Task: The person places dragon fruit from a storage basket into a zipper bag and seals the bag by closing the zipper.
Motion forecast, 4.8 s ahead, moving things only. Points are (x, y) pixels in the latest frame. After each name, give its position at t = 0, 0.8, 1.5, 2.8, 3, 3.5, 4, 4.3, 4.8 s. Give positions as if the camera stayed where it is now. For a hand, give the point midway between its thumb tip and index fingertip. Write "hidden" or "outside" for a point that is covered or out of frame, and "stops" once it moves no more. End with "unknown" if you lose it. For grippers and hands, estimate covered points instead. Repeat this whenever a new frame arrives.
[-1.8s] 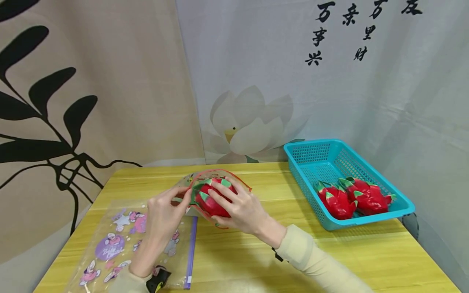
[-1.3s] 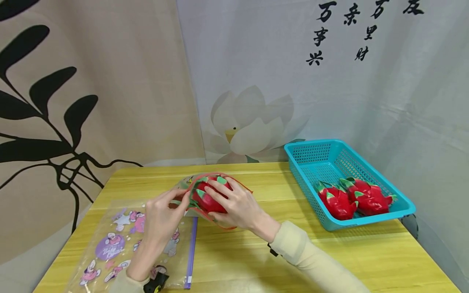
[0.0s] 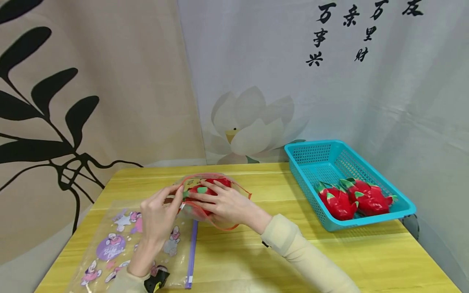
clear bag with red zipper: (211, 195) (211, 202) (207, 202) (205, 191) (207, 185) (214, 181) (214, 183) (213, 187) (215, 198)
red dragon fruit: (202, 199) (208, 204) (206, 204) (201, 188) (202, 181) (208, 178) (208, 181) (208, 190) (207, 206)
left hand: (178, 188) (180, 186) (179, 190) (166, 193) (165, 178) (169, 163) (167, 169) (169, 176) (175, 192)
right hand: (195, 209) (238, 201) (228, 203) (245, 173) (248, 162) (256, 150) (255, 154) (253, 162) (246, 184)

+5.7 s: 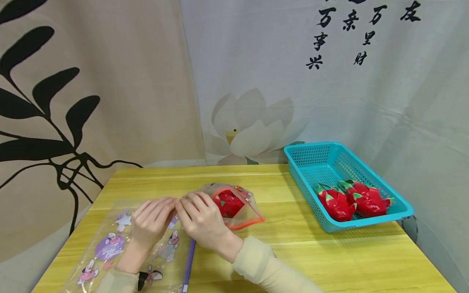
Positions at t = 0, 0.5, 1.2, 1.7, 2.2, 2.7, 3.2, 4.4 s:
clear bag with red zipper: (226, 203) (223, 202) (212, 203) (211, 203) (214, 202) (222, 201) stops
red dragon fruit: hidden hidden (203, 210) (205, 208) (207, 207) (217, 215) stops
left hand: (173, 203) (166, 204) (159, 203) (155, 204) (164, 203) (213, 216) (222, 218) (220, 223)
right hand: (174, 202) (182, 201) (210, 200) (247, 194) (261, 190) (259, 190) (267, 184) (294, 178)

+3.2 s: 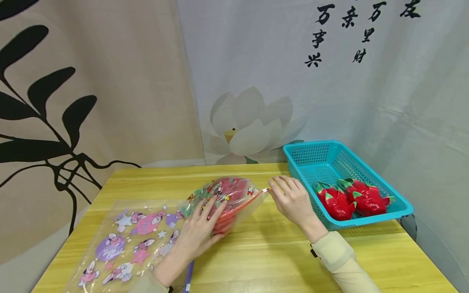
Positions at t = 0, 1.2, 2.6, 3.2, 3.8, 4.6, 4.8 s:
clear bag with red zipper: (223, 201) (223, 202) (213, 179) (176, 177) (140, 180) (129, 187) (129, 187)
red dragon fruit: (220, 216) (219, 214) (205, 180) (168, 178) (132, 182) (119, 190) (119, 190)
left hand: (221, 218) (219, 223) (195, 186) (160, 183) (121, 185) (141, 201) (157, 201)
right hand: (266, 184) (294, 177) stops

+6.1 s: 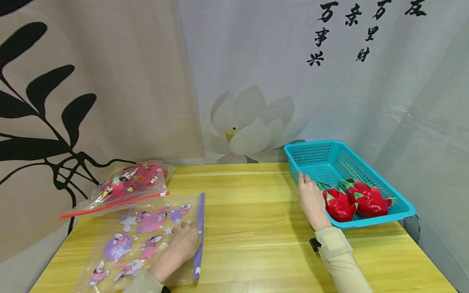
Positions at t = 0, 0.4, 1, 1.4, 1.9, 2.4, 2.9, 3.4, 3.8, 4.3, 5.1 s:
clear bag with purple zipper: (144, 242) (165, 238) (216, 209) (219, 208) (217, 209) (225, 210) (229, 204) (230, 199) (231, 195) (231, 192) (227, 194)
left hand: (190, 231) (206, 231) (224, 232) (212, 234) (192, 240) (189, 233) (190, 211) (189, 197) (191, 191) (192, 190) (197, 191)
right hand: (297, 179) (297, 178) (297, 179) (297, 179) (297, 179) (297, 179) (297, 179) (297, 179) (288, 178) (234, 215) (238, 220)

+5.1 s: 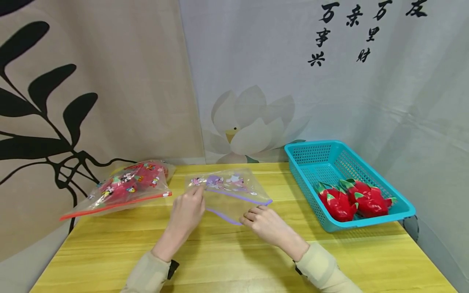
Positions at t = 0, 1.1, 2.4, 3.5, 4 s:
left hand: (199, 191) (202, 182) (208, 174) stops

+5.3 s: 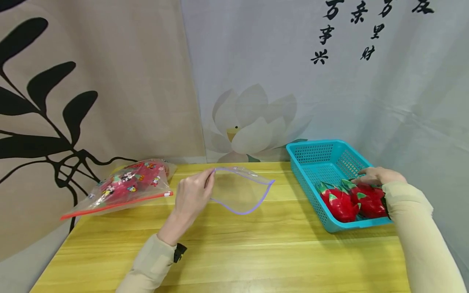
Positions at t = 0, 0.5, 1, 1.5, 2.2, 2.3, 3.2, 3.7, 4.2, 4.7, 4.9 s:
clear bag with purple zipper: (240, 189) (241, 189) (241, 189) (240, 189) (239, 189) (239, 189) (237, 188) (235, 186) (234, 184) stops
red dragon fruit with long green leaves: (370, 201) (370, 201) (369, 203) (370, 200) (354, 170) (348, 166) (310, 167) (289, 188) (268, 200) (251, 203) (250, 202)

